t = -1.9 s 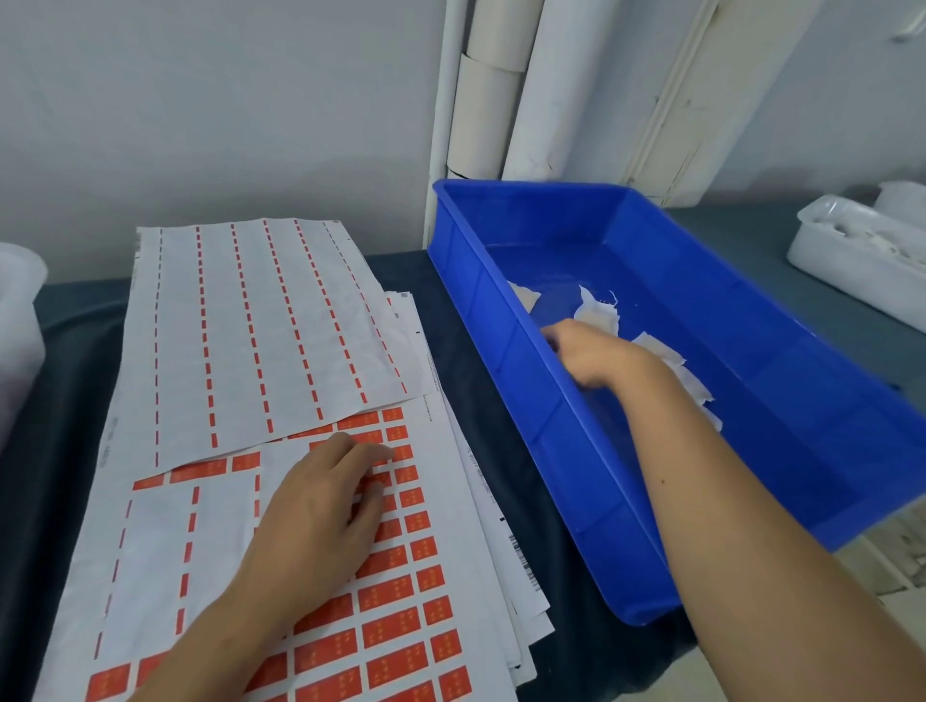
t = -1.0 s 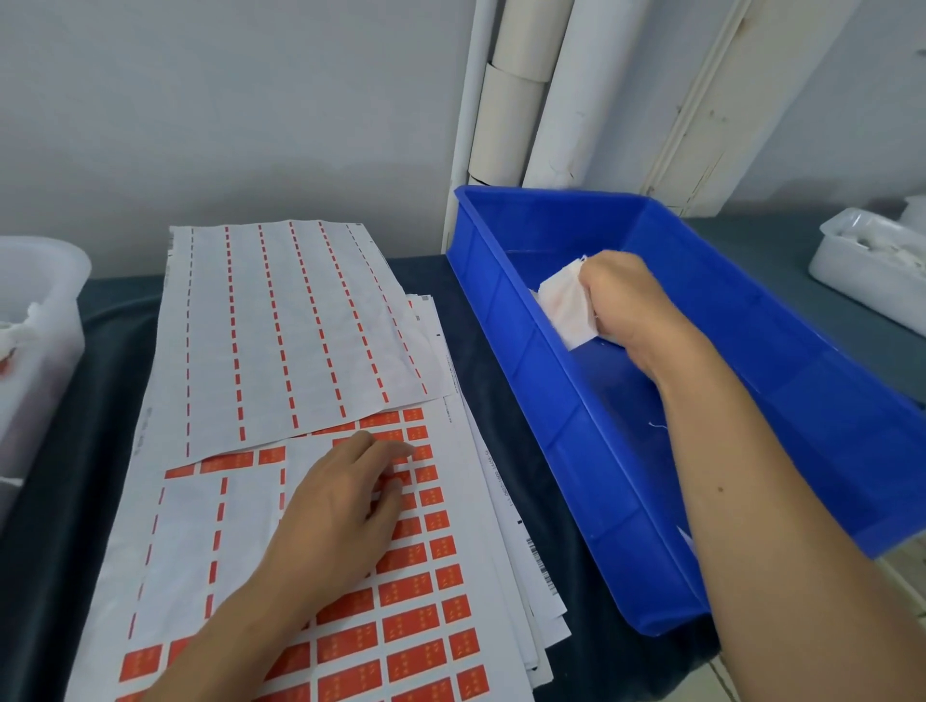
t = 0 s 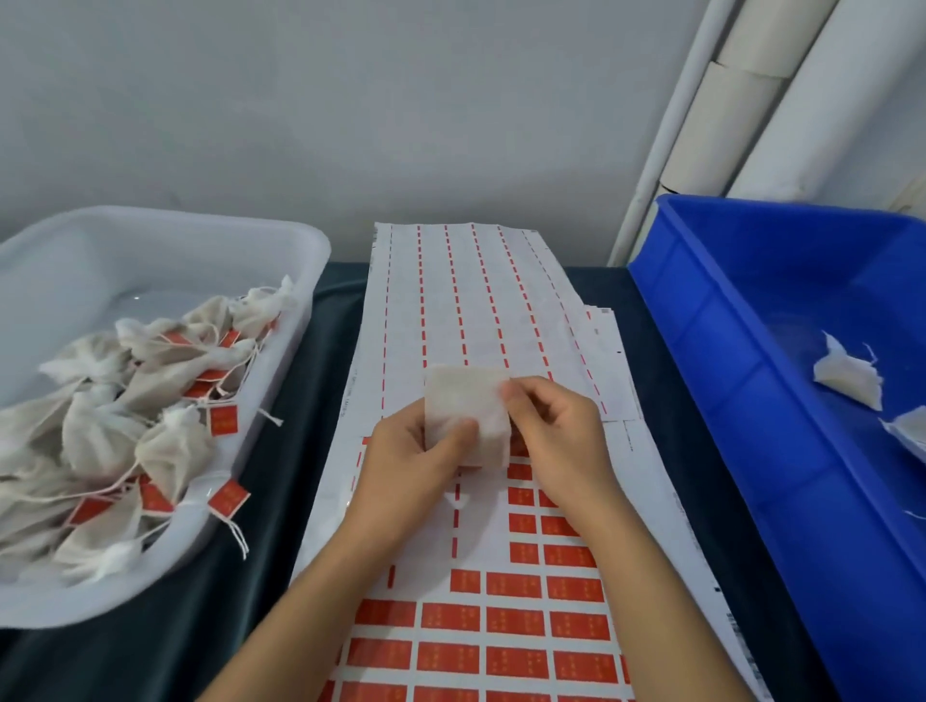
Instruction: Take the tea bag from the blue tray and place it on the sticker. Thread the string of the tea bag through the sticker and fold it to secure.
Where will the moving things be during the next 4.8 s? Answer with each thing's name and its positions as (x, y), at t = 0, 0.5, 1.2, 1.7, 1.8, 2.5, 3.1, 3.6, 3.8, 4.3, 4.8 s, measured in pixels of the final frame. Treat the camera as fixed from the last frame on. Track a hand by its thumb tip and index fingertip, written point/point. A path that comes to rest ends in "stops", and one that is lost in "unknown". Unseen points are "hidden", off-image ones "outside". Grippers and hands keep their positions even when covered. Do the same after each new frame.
white tea bag with string: (466, 411) (476, 447) (501, 487) (502, 509) (505, 513) (514, 488) (509, 480) (491, 447) (484, 452) (513, 469) (501, 459)
left hand: (467, 417)/(476, 416) (461, 402)/(484, 424) (489, 424)/(501, 444) (507, 438)/(523, 444) (512, 444)/(528, 445) (523, 458)/(518, 456) (546, 481)/(526, 500) (504, 437)/(507, 478) (496, 432)/(509, 459) (530, 459)/(518, 510) (521, 459)/(536, 491)
right hand: (506, 381)/(491, 387) (513, 400)/(495, 406) (518, 401)/(476, 413) (493, 426)/(484, 423) (494, 425)/(486, 424) (518, 405)/(508, 416) (575, 382)/(561, 391) (580, 380)/(562, 377) (576, 384)/(562, 379) (584, 388)/(587, 389) (595, 373)/(582, 347)

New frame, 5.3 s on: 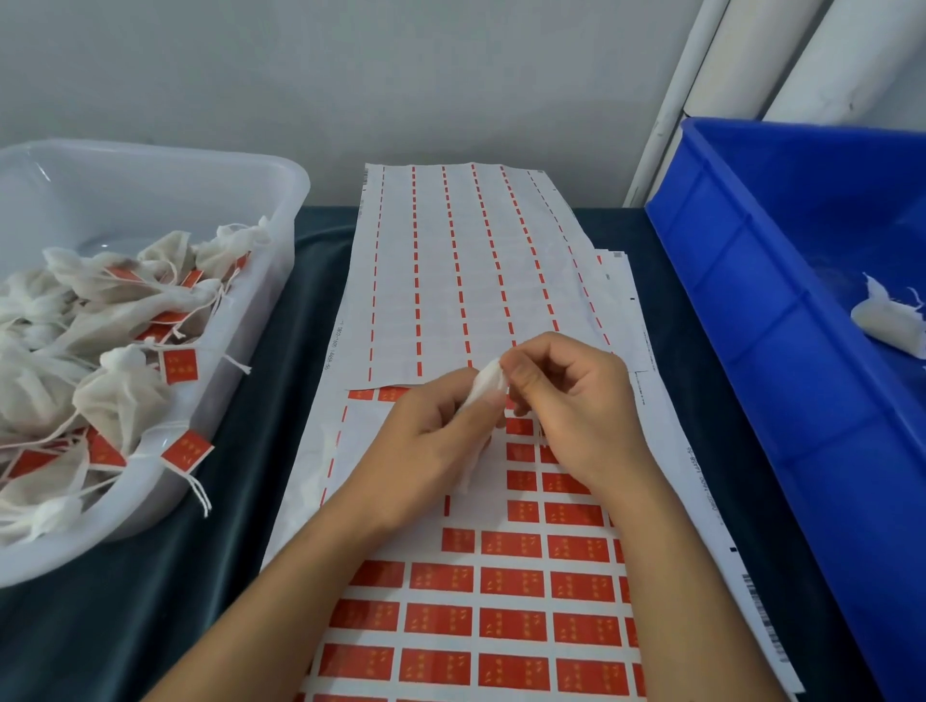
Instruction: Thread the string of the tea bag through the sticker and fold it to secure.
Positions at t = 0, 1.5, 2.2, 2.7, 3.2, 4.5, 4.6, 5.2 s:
white tea bag with string: (483, 394) (475, 418) (480, 407) (479, 395) (458, 384) (466, 390) stops
left hand: (506, 388)/(515, 424) (502, 395)/(511, 426) (497, 390)/(501, 401) (483, 369)/(491, 386) (463, 366)/(473, 379) (476, 367)/(493, 402) (478, 367)/(495, 404) (485, 361)/(491, 388)
right hand: (511, 352)/(501, 361) (486, 366)/(486, 371) (506, 355)/(497, 371) (495, 370)/(483, 381) (482, 378)/(474, 372) (489, 391)/(492, 373) (491, 388)/(494, 376) (503, 371)/(506, 369)

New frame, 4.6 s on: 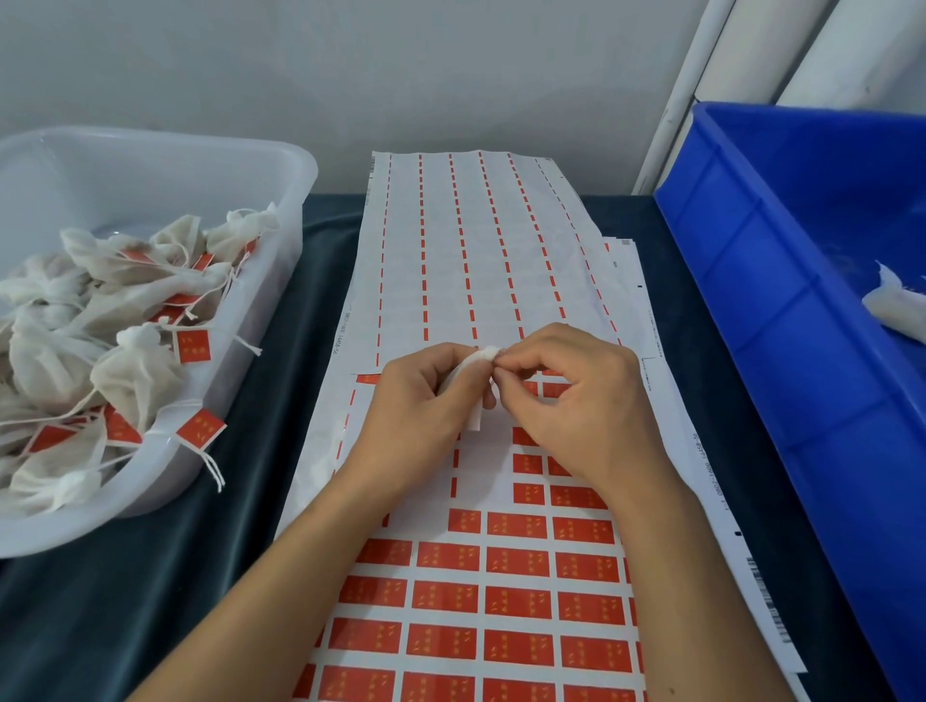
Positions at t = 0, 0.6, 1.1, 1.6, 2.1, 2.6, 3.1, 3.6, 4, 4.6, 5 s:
white tea bag with string: (475, 373) (472, 375) (482, 374) (488, 384) (483, 383) (485, 387) (406, 381) (399, 383) (408, 386) (393, 374) (406, 382)
sheet of red stickers: (486, 502) (486, 502) (486, 502) (486, 502) (486, 502) (486, 502) (486, 502) (486, 503) (500, 502) (509, 517) (496, 536)
left hand: (484, 350)/(501, 387) (491, 344)/(498, 370) (483, 343)/(513, 343) (496, 358)/(516, 365) (478, 360)/(508, 337) (470, 367)/(511, 381) (388, 308)/(416, 331) (359, 320)/(389, 335) (371, 325)/(398, 340) (361, 314)/(385, 327) (379, 323)/(397, 339)
right hand: (497, 371)/(500, 360) (510, 353)/(513, 351) (545, 326)/(536, 332) (562, 313)/(564, 320) (561, 323)/(562, 327) (545, 331)/(549, 333) (536, 325)/(541, 330) (427, 418)/(449, 361) (438, 417)/(467, 348) (430, 391)/(462, 357) (418, 408)/(467, 383)

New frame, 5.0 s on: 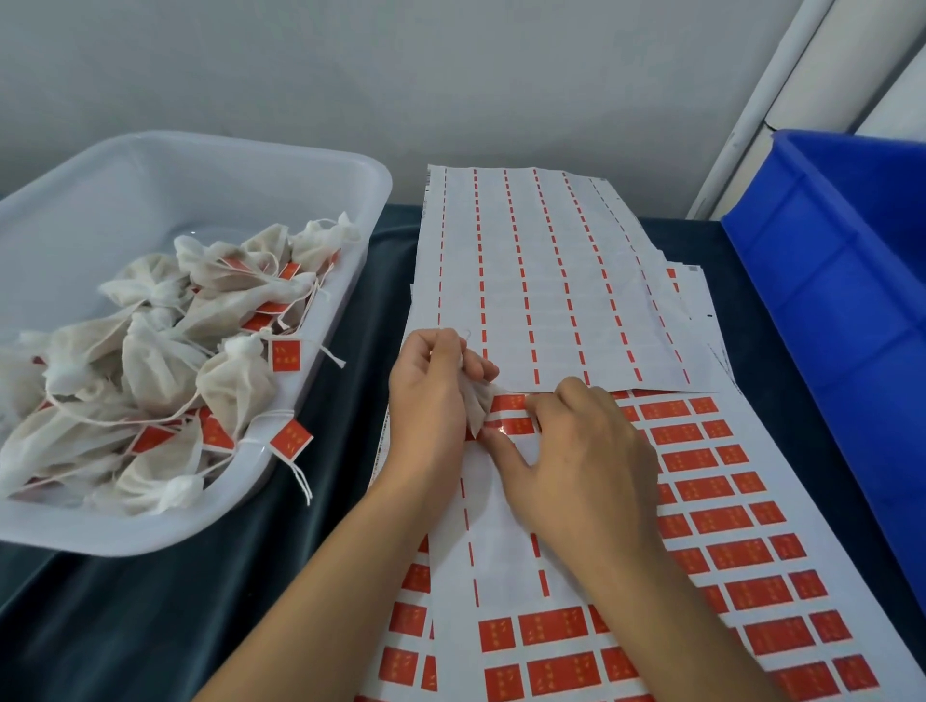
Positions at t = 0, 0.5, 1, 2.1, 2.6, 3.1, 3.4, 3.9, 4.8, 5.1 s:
white tea bag with string: (476, 401) (488, 404) (492, 403) (494, 405) (501, 410) (492, 406) (489, 407) (480, 402) (482, 403) (497, 402)
red sticker label: (519, 426) (519, 426) (519, 426) (519, 426) (519, 426) (519, 426) (519, 426) (551, 426) (556, 405) (607, 371)
left hand: (451, 339)/(472, 357) (463, 345)/(485, 359) (469, 346)/(489, 363) (473, 348)/(486, 364) (482, 350)/(495, 370) (467, 349)/(484, 364) (461, 346)/(482, 361) (449, 338)/(473, 354) (451, 337)/(478, 354) (475, 336)/(494, 357)
right hand: (485, 427)/(532, 405) (497, 418)/(526, 398) (503, 413)/(523, 397) (498, 422)/(529, 412) (504, 421)/(524, 414) (507, 418)/(524, 419) (510, 418)/(523, 416) (506, 426)/(521, 417) (562, 387)/(567, 396) (621, 358)/(609, 367)

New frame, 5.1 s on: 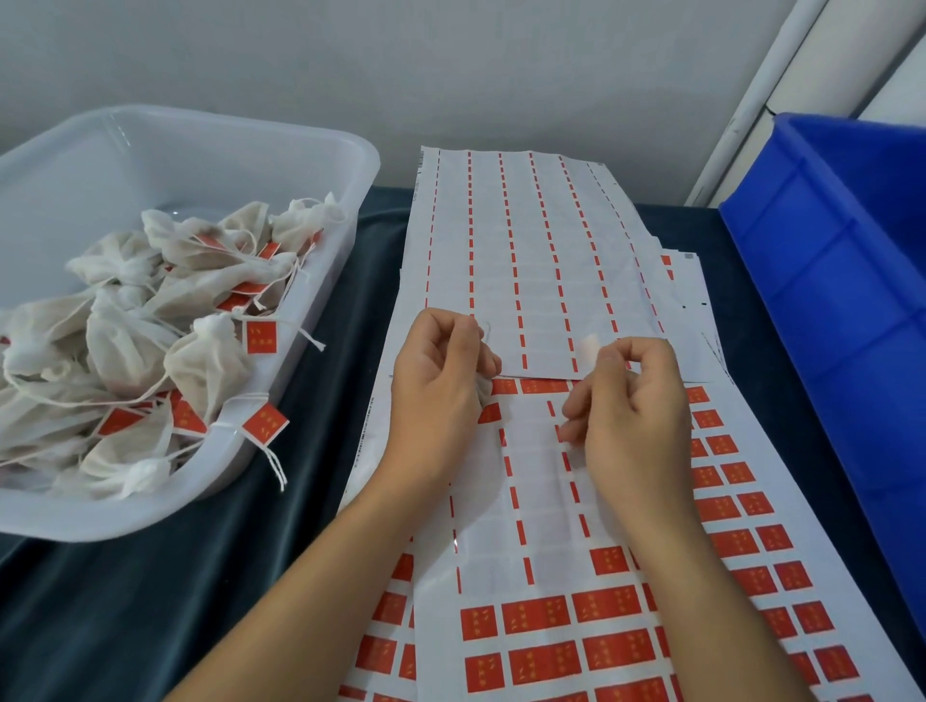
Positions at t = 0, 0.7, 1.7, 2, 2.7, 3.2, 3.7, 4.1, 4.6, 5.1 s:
white tea bag with string: (483, 388) hidden (490, 375) (493, 386) (522, 420) (518, 428) (495, 419) (473, 400) hidden hidden
red sticker label: (589, 352) (562, 339) (616, 328) (628, 327) (624, 329) (643, 326) (642, 326) (634, 324) (553, 367) (545, 366)
left hand: (462, 321)/(482, 342) (508, 333)/(519, 353) (531, 342)/(533, 368) (549, 351)/(557, 370) (585, 397)/(586, 417) (585, 419)/(593, 436) (561, 416)/(568, 433) (537, 397)/(547, 416) (519, 365)/(529, 389) (515, 359)/(531, 384)
right hand: (611, 344)/(599, 353) (566, 357)/(573, 324) (607, 335)/(597, 333) (627, 327)/(621, 322) (632, 325)/(636, 326) (648, 323)/(653, 322) (644, 325)/(651, 326) (626, 335)/(611, 335) (562, 366)/(552, 370) (549, 368)/(548, 361)

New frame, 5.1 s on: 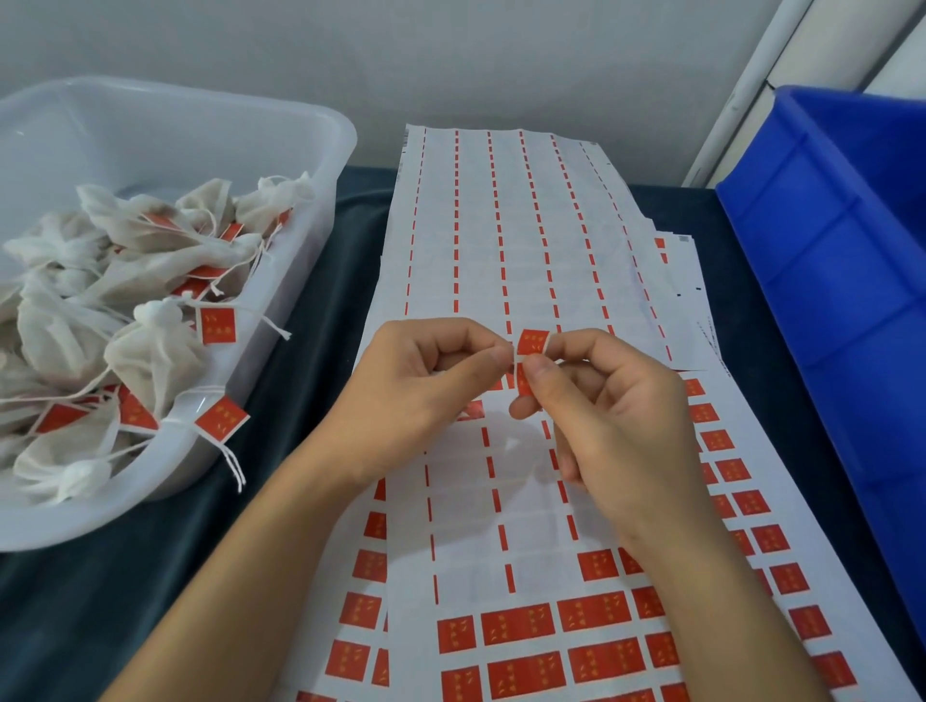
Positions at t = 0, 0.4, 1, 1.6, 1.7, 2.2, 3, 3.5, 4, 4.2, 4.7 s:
red sticker label: (528, 356) (524, 352) (512, 347) (519, 364) (516, 361) (520, 363) (535, 358) (526, 368) (528, 379) stops
left hand: (497, 348)/(514, 376) (507, 352)/(518, 376) (501, 344)/(507, 375) (513, 361)/(511, 384) (511, 358)/(509, 381) (515, 361)/(516, 381) (531, 367)/(529, 352) (529, 362)/(521, 348) (532, 365)/(528, 361) (521, 364)/(523, 363) (519, 365)/(525, 369)
right hand: (533, 358)/(532, 350) (520, 360)/(532, 347) (573, 339)/(540, 329) (551, 357)/(536, 390) (549, 361)/(533, 391) (542, 359)/(524, 367) (544, 359)/(537, 367) (539, 362)/(543, 354) (549, 351)/(545, 353) stops

